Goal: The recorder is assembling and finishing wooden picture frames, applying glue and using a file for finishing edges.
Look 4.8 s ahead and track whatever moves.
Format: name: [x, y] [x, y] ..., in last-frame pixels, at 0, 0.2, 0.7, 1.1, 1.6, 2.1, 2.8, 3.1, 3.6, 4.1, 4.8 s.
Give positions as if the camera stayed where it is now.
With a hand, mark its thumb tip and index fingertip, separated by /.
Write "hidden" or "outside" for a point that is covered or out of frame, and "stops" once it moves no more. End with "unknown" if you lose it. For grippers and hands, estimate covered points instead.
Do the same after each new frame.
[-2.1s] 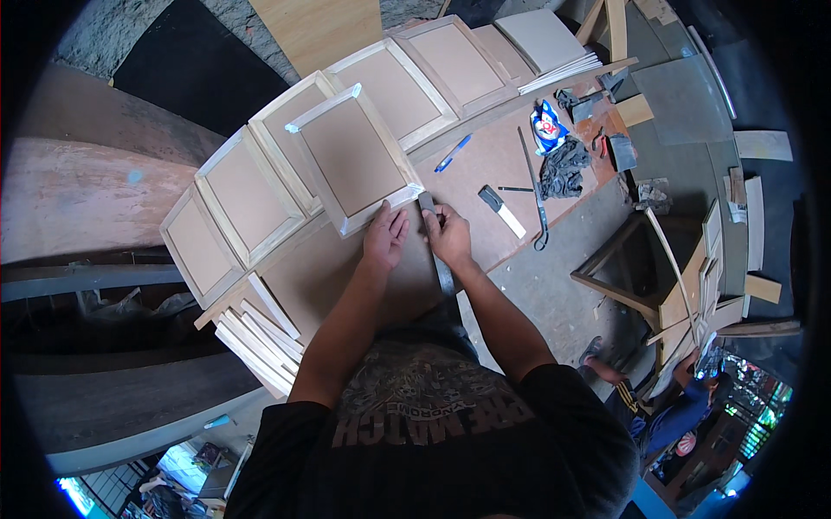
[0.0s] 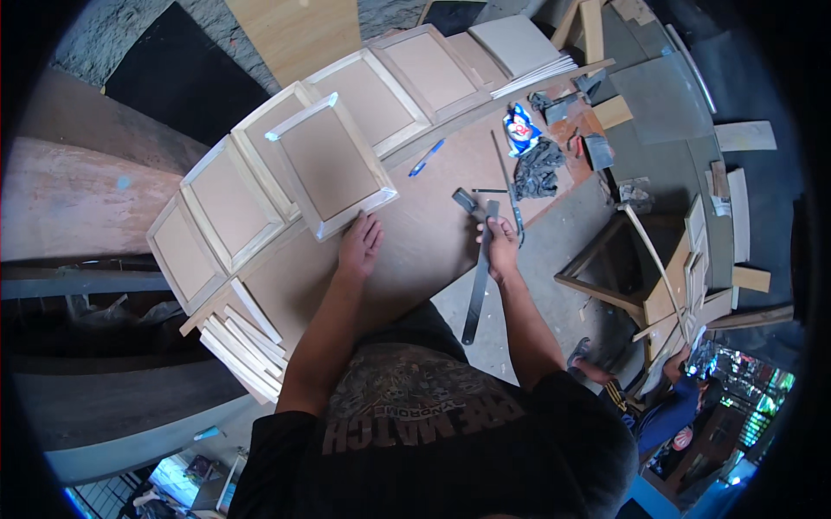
long flat metal file: [482, 272] [518, 271] [550, 199] [536, 205] [545, 224] [573, 250] [572, 246] [547, 241] [449, 270] [439, 260] [427, 257]
left hand: [363, 213]/[368, 212] [369, 243]/[373, 241] [411, 258]/[406, 250] [532, 245]/[535, 214] [530, 236]/[523, 200] [537, 231]/[522, 196] [533, 229]/[523, 211] [503, 225]/[494, 213] [391, 257]/[394, 248] [358, 241]/[360, 242] [372, 214]/[376, 218]
right hand: [491, 217]/[485, 219] [536, 220]/[528, 215] [551, 188]/[549, 194] [539, 192]/[541, 196] [546, 228]/[546, 231] [568, 209]/[550, 223] [567, 202]/[550, 218] [526, 221]/[521, 233] [421, 266]/[431, 273] [411, 211]/[415, 220] [406, 214]/[410, 225]

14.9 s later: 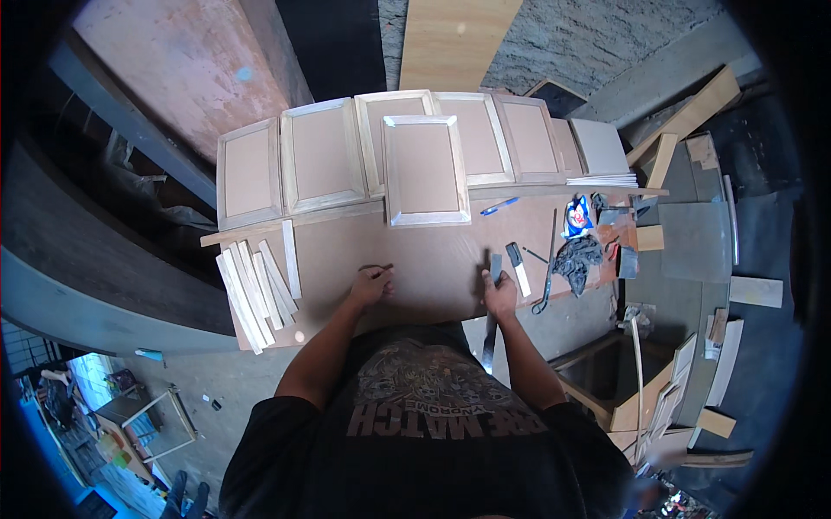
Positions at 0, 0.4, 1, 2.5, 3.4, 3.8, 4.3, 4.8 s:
long flat metal file: [492, 313] [513, 319] [557, 290] [528, 279] [443, 186] [431, 179] stops
left hand: [392, 270]/[391, 278] [383, 264]/[384, 275] [383, 265]/[381, 280] [480, 251]/[478, 251] [365, 242]/[348, 230] [380, 253]/[354, 231] unknown
right hand: [485, 271]/[490, 280] [520, 274]/[515, 283] [560, 289]/[566, 283] [509, 256]/[505, 263] [442, 182]/[442, 166] [427, 173]/[426, 159] stops

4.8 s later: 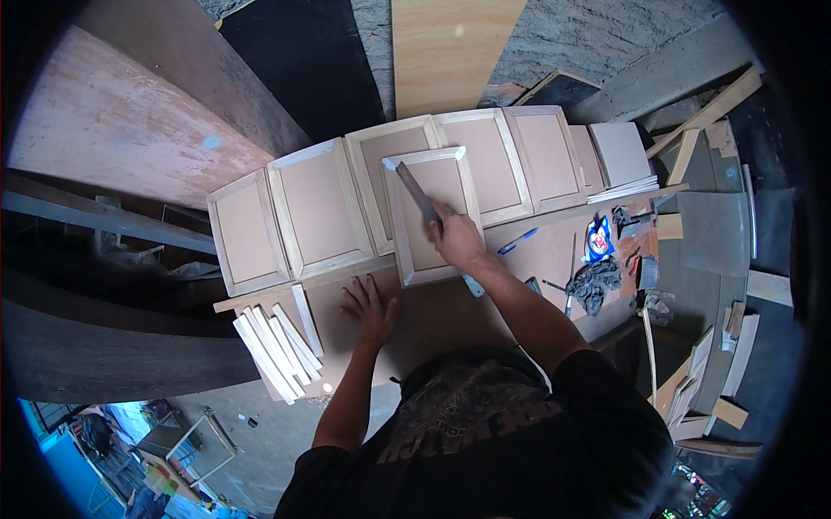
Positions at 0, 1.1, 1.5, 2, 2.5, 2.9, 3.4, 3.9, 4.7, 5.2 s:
long flat metal file: [440, 228] [437, 232] [437, 230] [437, 231] [437, 230] [437, 230] [458, 242] [478, 221] [560, 261] [553, 270]
right hand: [437, 221]/[433, 202] [431, 226]/[428, 210] [434, 226]/[432, 207] [434, 227]/[432, 209] [435, 225]/[432, 205] [435, 227]/[433, 206] [457, 244]/[460, 223] [468, 214]/[478, 201] [555, 260]/[569, 256] [499, 231]/[503, 225]

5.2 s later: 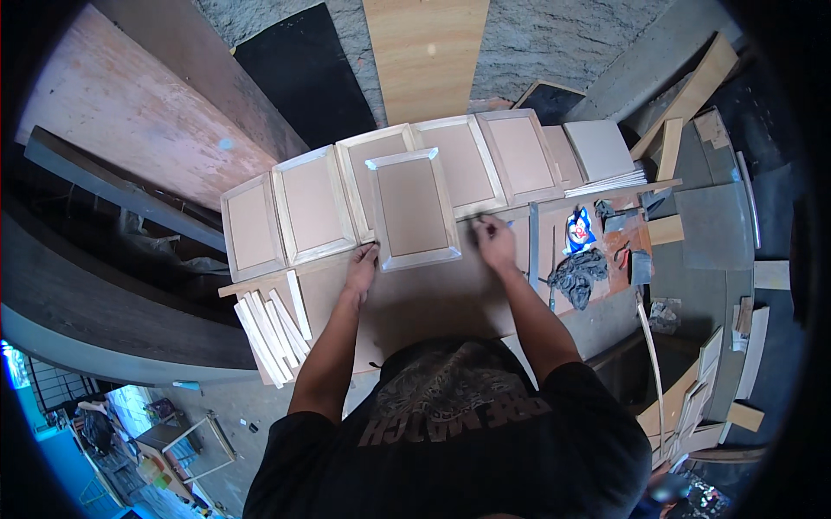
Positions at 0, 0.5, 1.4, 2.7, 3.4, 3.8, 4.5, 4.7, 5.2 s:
wooden picture frame: [413, 209] [420, 209] [416, 88] [415, 224] [434, 225] [423, 250] stops
left hand: [376, 245]/[377, 244] [385, 242]/[384, 239] [362, 159]/[358, 140] [371, 260]/[375, 246] [391, 260]/[396, 251] [389, 283]/[395, 275] stops
right hand: [477, 223]/[483, 220] [457, 226]/[457, 216] [482, 143]/[486, 112] [453, 264]/[455, 246] [471, 259]/[473, 240] [463, 276]/[463, 259] stops

